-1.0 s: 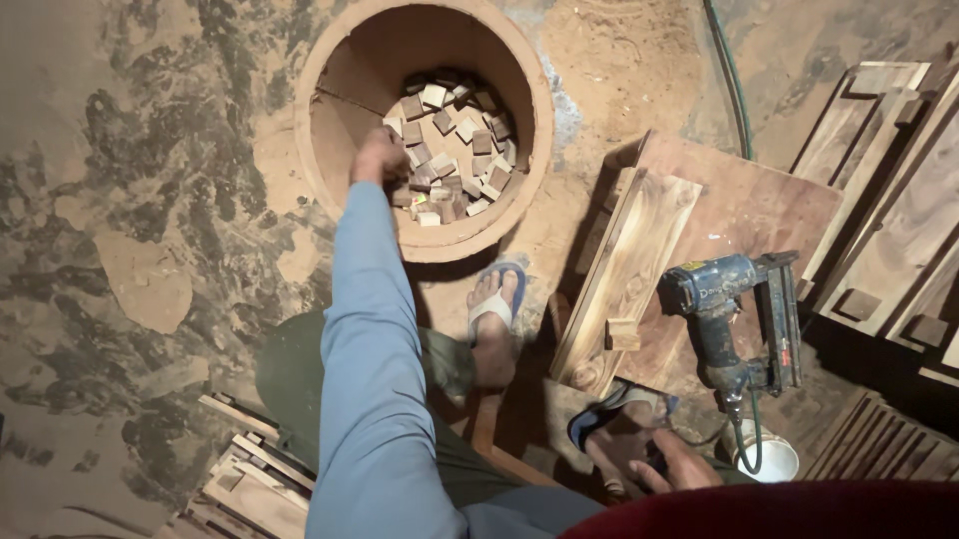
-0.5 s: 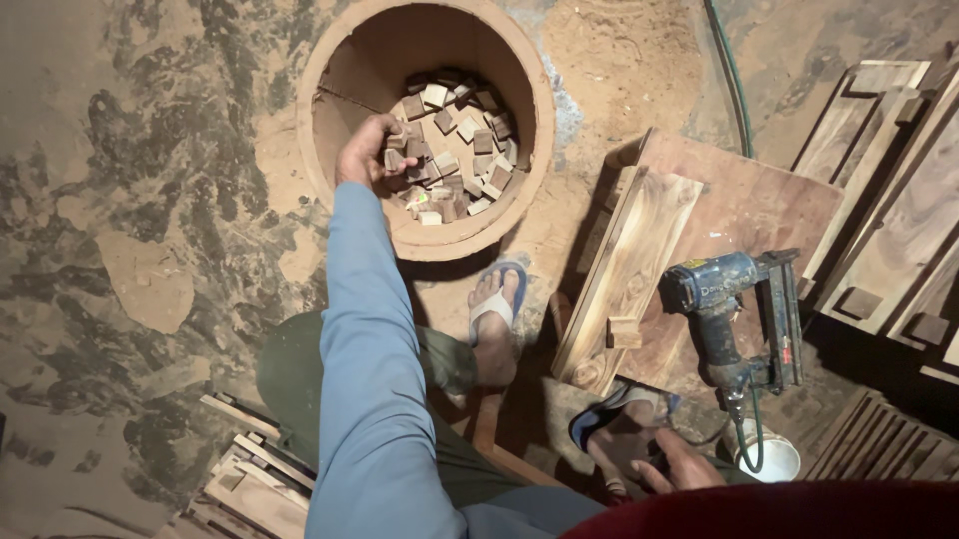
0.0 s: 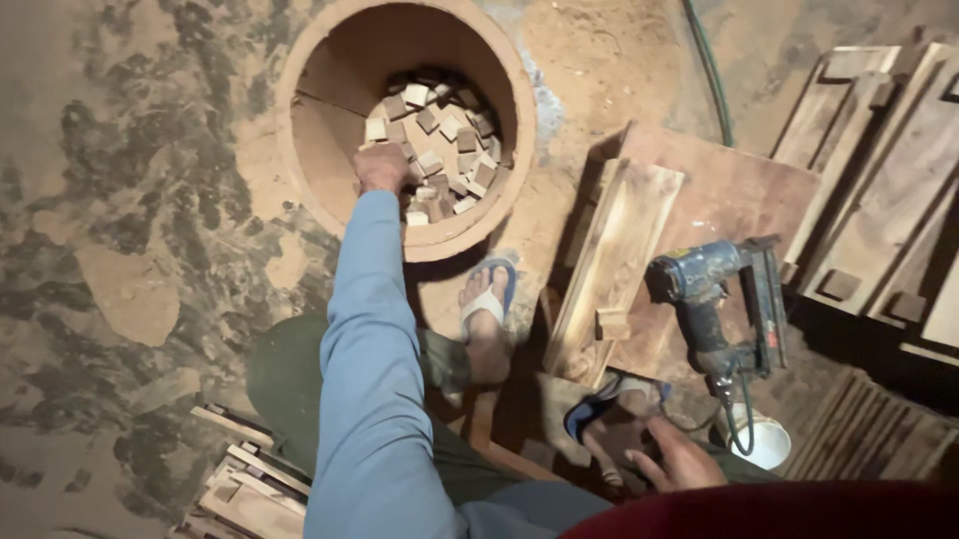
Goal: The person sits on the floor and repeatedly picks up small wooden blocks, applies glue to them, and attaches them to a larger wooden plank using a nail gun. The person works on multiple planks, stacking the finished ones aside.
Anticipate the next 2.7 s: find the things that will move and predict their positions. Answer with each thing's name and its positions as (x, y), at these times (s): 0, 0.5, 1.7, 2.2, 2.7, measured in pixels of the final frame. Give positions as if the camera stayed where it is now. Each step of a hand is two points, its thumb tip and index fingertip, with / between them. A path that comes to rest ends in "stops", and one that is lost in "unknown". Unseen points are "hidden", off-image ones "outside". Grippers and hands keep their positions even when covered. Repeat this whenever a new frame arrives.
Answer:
small wooden blocks (handful): (423, 167) (488, 186) (606, 364) (668, 477) (679, 466)
small square wooden block: (611, 323) (611, 323) (604, 333) (677, 412) (733, 409)
left hand: (416, 179)/(399, 162) (506, 163)/(518, 166) (589, 332)/(606, 321) (701, 450)/(701, 434) (707, 455)/(727, 411)
right hand: (634, 456)/(645, 433) (671, 440)/(682, 426) (575, 419)/(586, 397) (639, 498)/(701, 493) (745, 525)/(801, 507)

